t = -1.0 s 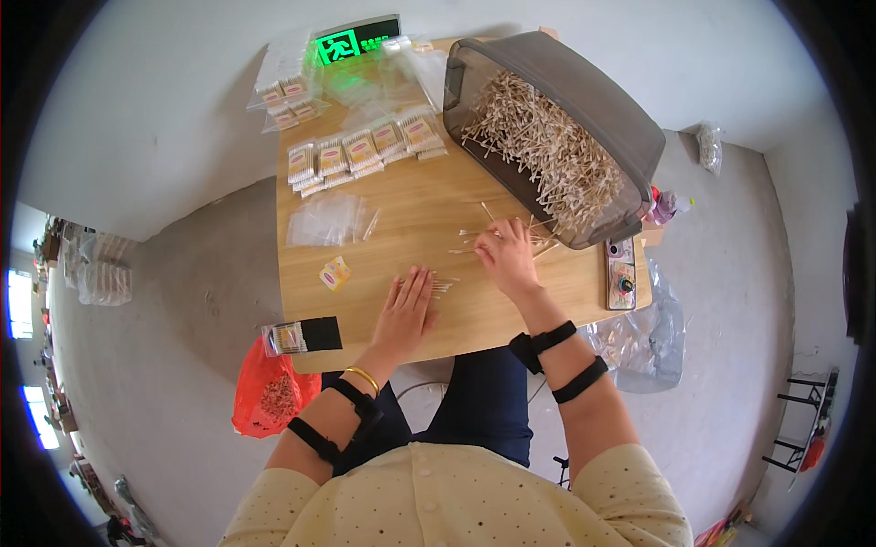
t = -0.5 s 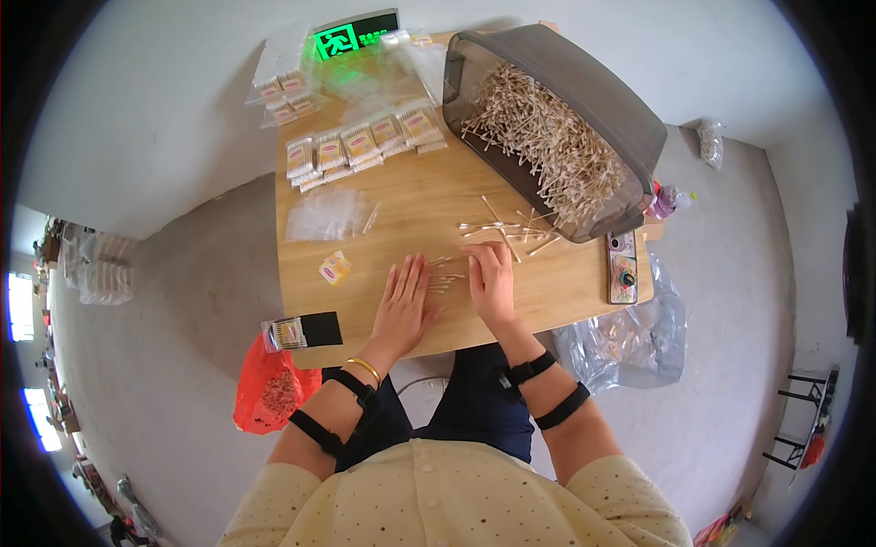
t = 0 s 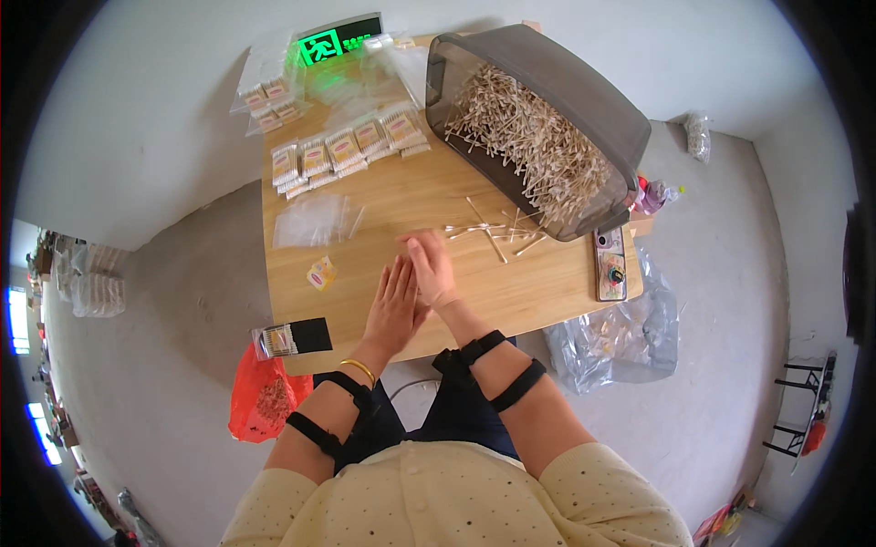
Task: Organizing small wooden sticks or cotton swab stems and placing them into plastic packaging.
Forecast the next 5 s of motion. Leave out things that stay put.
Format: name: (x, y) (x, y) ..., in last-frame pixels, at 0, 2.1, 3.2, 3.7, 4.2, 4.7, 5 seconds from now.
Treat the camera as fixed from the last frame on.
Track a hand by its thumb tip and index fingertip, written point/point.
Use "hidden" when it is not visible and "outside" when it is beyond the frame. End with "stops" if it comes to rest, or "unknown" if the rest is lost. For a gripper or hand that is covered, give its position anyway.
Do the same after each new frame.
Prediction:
bunch of cotton swabs: hidden (428, 269) (427, 275) (413, 277) stops
left hand: (430, 306)/(415, 263) (432, 280)/(416, 240) (428, 284)/(416, 239) (419, 309)/(390, 246) (418, 279)/(386, 237) (373, 275)/(371, 246) (372, 282)/(375, 255)
right hand: (413, 242)/(407, 237) (466, 257)/(462, 248) (464, 233)/(460, 231) (428, 245)/(418, 232) (427, 253)/(417, 236) (472, 254)/(460, 243) (446, 295)/(436, 278)

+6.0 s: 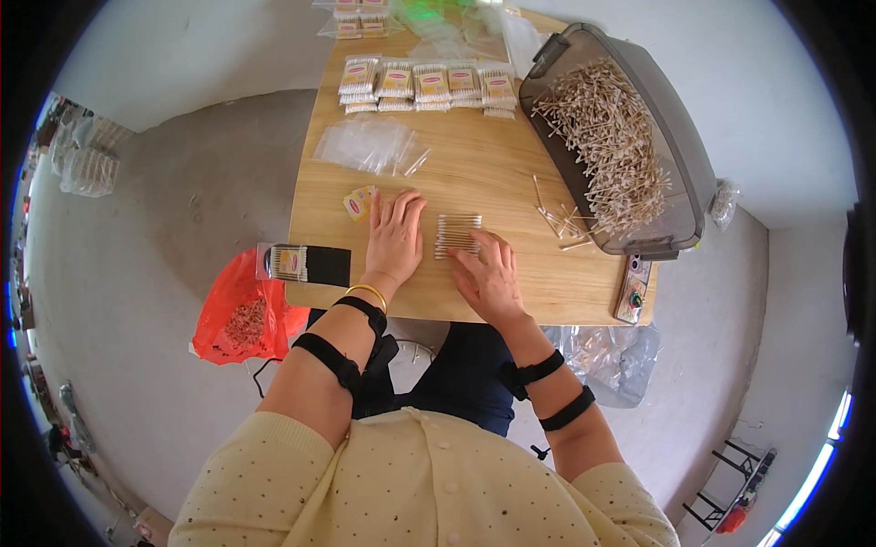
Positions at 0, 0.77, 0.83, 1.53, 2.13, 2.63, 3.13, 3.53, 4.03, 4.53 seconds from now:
right hand: (460, 275)/(454, 252) (459, 263)/(458, 244) (459, 261)/(458, 241) (462, 265)/(457, 256) (462, 254)/(460, 247) (464, 248)/(463, 240) (467, 240)/(464, 233) (469, 233)/(463, 225) (471, 227)/(463, 220) (472, 220)/(463, 214)

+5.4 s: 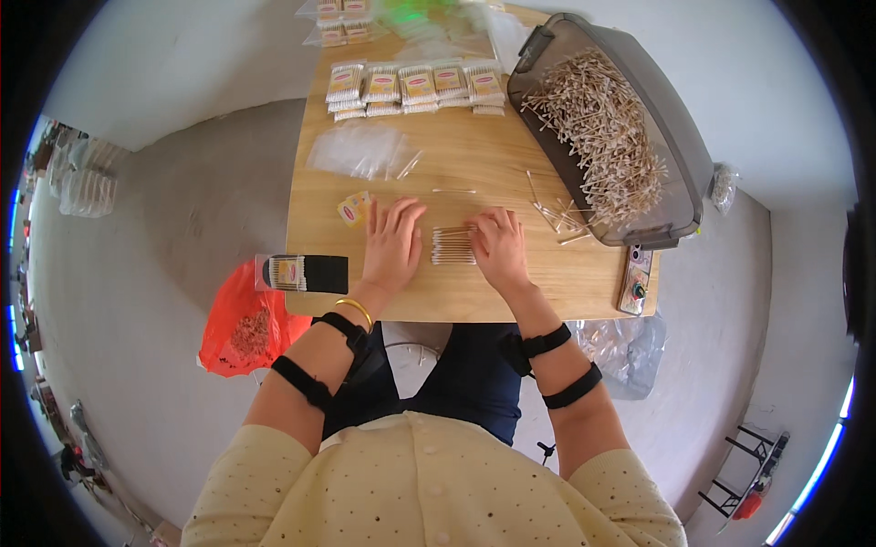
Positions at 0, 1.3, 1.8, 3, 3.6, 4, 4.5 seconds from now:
left hand: (417, 235)/(422, 210) (377, 317)/(373, 314) (220, 347)/(215, 343) (397, 298)/(378, 259) stops
right hand: (476, 234)/(470, 225) (395, 322)/(402, 314) (404, 294)/(409, 284) (474, 272)/(465, 257) (460, 280)/(449, 259) (461, 272)/(450, 252) (462, 262)/(451, 245)

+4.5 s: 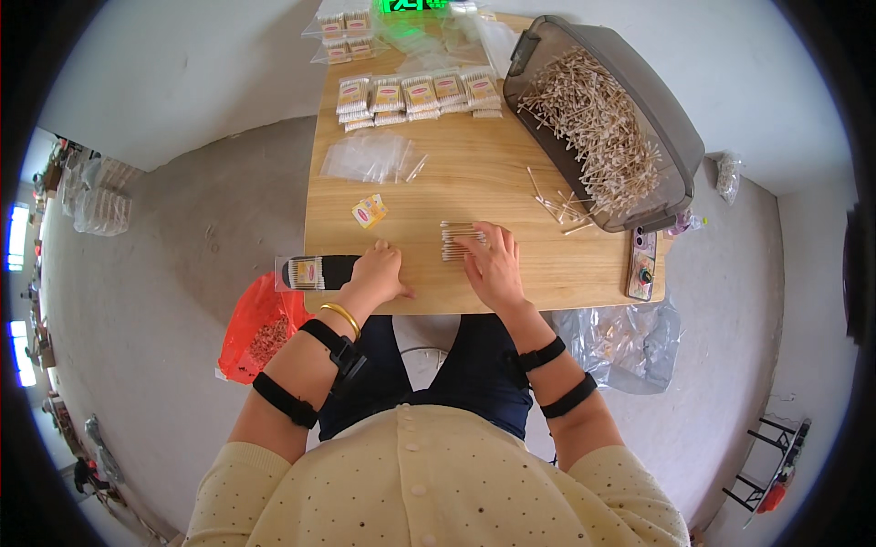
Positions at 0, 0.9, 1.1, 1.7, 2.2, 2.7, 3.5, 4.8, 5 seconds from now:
bunch of cotton swabs: (458, 241) (457, 242) (457, 242) (458, 242) (453, 245) (394, 256) (341, 270) hidden hidden
left hand: (409, 301)/(392, 263) (409, 300)/(391, 262) (410, 301)/(391, 261) (439, 270)/(412, 232) (465, 268)/(435, 221) (297, 257)/(277, 244) (301, 244)/(313, 264) (278, 250)/(298, 262) (261, 254)/(274, 258)
right hand: (471, 257)/(460, 242) (473, 239)/(460, 227) (471, 237)/(459, 225) (464, 268)/(484, 221) (448, 265)/(469, 223) (389, 283)/(409, 232) (340, 294)/(355, 245) (327, 297)/(338, 253) (408, 264)/(417, 235)

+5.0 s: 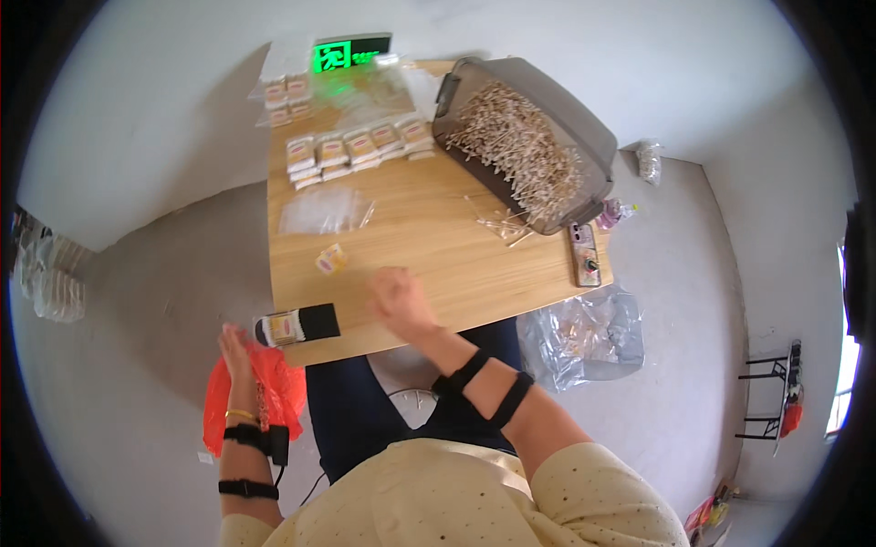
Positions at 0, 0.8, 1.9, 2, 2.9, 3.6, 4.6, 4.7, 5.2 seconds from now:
bunch of cotton swabs: (504, 226) (457, 249) (453, 255) (452, 256) (455, 252) (452, 252) (443, 248) (445, 249) (452, 254)
left hand: (228, 323)/(240, 327) (379, 313)/(367, 290) (436, 232)/(442, 222) (434, 232)/(441, 224) (444, 291)/(443, 250) (431, 256)/(428, 239) (433, 269)/(426, 229) (436, 268)/(431, 229) (444, 290)/(436, 249)
right hand: (373, 307)/(376, 279) (453, 262)/(449, 249) (509, 234)/(506, 227) (508, 234)/(504, 229) (482, 238)/(481, 237) (478, 237)/(474, 229) (447, 244)/(440, 229) (442, 247)/(435, 231) (471, 243)/(464, 228)

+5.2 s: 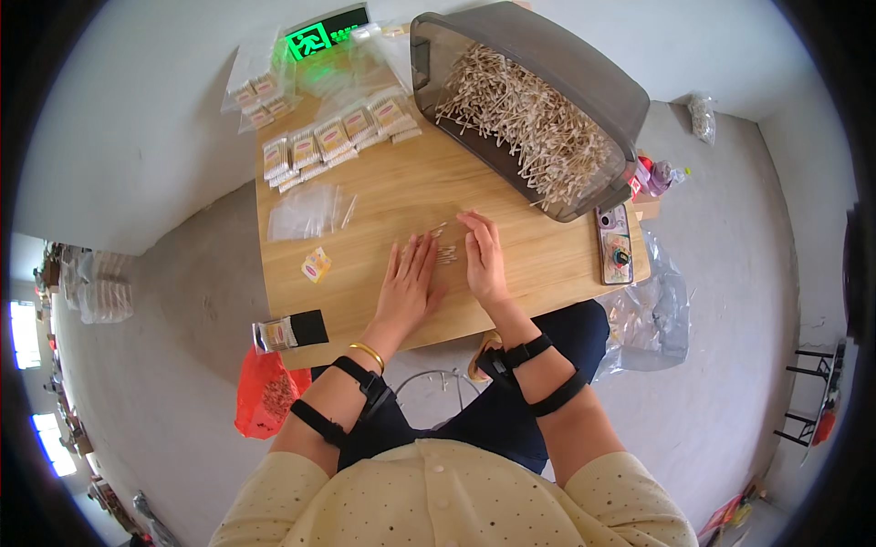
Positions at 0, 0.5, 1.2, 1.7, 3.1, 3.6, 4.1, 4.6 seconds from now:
bunch of cotton swabs: (443, 250) (428, 256) (435, 266) hidden (429, 268) stops
left hand: (445, 285)/(433, 240) (440, 315)/(443, 271) (442, 288)/(424, 232) (422, 255)/(400, 224) (433, 286)/(416, 242) stops
right hand: (471, 233)/(461, 216) (469, 235)/(458, 220) (439, 219)/(430, 210) (425, 245)/(416, 228) (479, 281)/(482, 246) (535, 195)/(535, 183) (505, 197)/(503, 193) (509, 216)/(503, 200)

